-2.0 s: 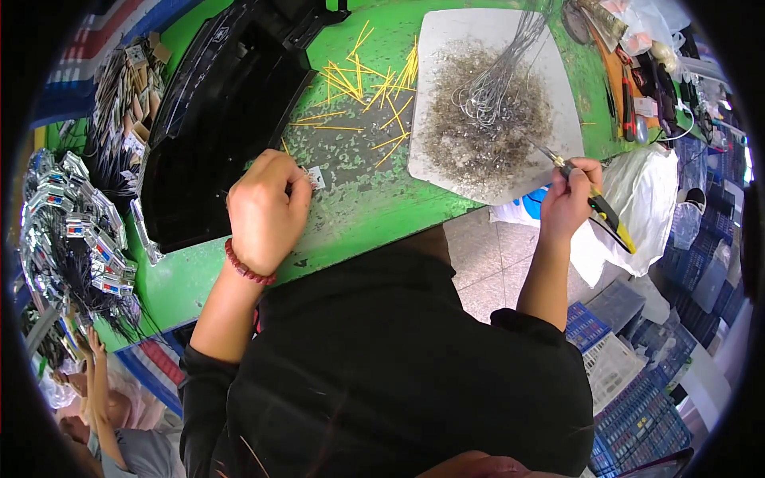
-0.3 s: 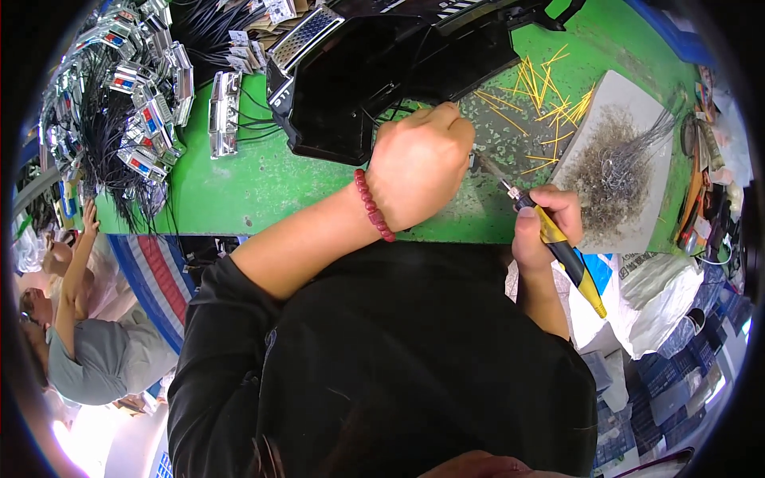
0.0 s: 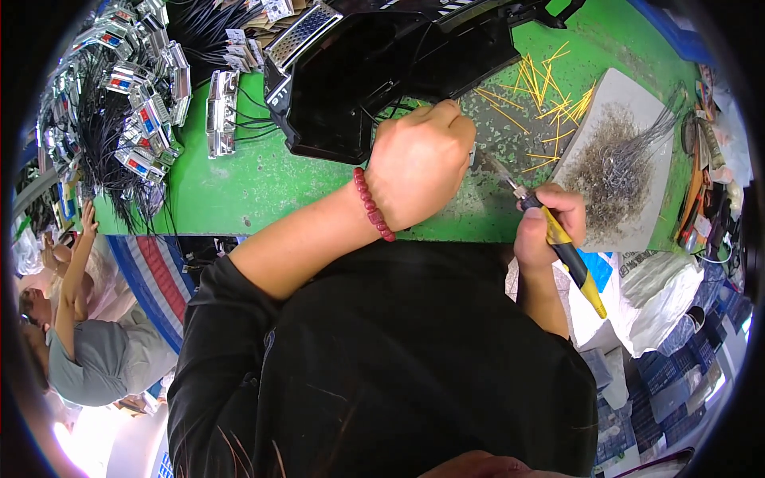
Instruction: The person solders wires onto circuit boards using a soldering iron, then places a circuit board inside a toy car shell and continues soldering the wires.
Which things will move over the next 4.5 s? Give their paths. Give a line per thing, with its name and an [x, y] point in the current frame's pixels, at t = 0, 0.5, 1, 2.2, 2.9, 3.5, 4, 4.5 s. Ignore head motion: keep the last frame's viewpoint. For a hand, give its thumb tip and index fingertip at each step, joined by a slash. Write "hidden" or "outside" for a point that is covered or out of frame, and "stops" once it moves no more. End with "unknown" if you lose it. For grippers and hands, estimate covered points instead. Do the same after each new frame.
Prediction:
yellow and black soldering iron: [551, 231] [547, 229] [551, 231] [549, 225] [557, 222] [506, 205] [498, 198] [610, 249]
right hand: [520, 210]/[537, 197] [512, 205]/[532, 194] [527, 212]/[544, 200] [517, 204]/[536, 193] [533, 205]/[558, 185] [493, 179]/[489, 172] [483, 183]/[475, 167] [596, 245]/[609, 195]

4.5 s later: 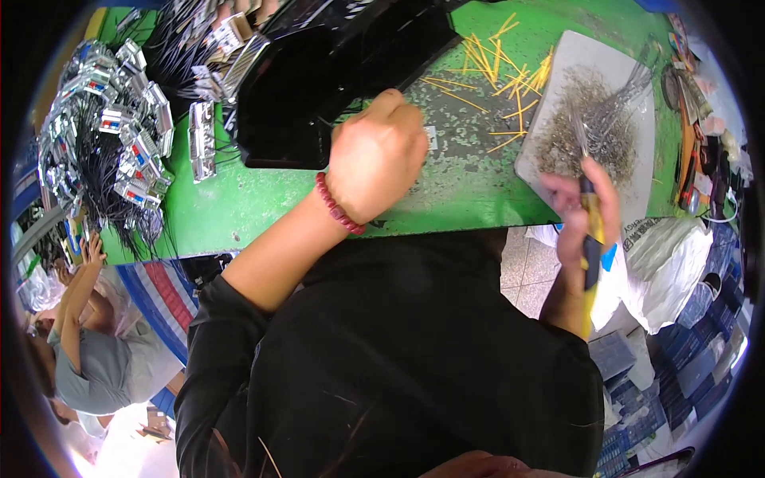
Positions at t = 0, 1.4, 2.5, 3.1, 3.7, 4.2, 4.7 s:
yellow and black soldering iron: [591, 215] [590, 234] [517, 207] [519, 208] [519, 190] [485, 158] [473, 168]
small white circuit board: [430, 137] [430, 137] [430, 137] [430, 137] [430, 137] [428, 141] [428, 121]
thin black wires: [347, 112] [345, 114] [345, 116] [344, 115] [343, 113] [414, 143] [419, 126]
right hand: [572, 213]/[581, 158] [577, 219]/[586, 205] [483, 192]/[500, 177] [480, 192]/[500, 174] [482, 171]/[499, 142] [443, 133]/[451, 109] [446, 144]/[442, 128]

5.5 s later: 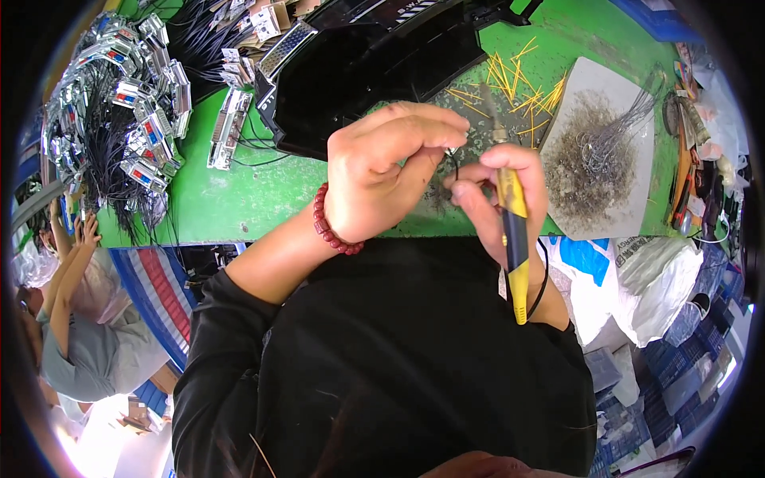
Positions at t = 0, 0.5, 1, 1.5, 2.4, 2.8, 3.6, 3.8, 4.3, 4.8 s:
yellow and black soldering iron: [512, 201] [524, 183] [533, 180] [534, 188] [548, 213] [539, 228] [525, 224] [532, 227] [529, 226] [537, 227]
thin black wires: [454, 161] [462, 160] [465, 165] [462, 172] [451, 144] [455, 147] stops
left hand: [436, 143]/[455, 139] [452, 160]/[447, 151] [458, 158]/[453, 153] [453, 164]/[451, 160] [444, 151]/[441, 147] stops
right hand: [454, 192]/[481, 154] [467, 163]/[497, 133] [480, 170]/[515, 134] [468, 180]/[506, 149] [558, 215]/[528, 160] [514, 212]/[528, 199] [492, 208]/[511, 195] [501, 212]/[521, 199] stops

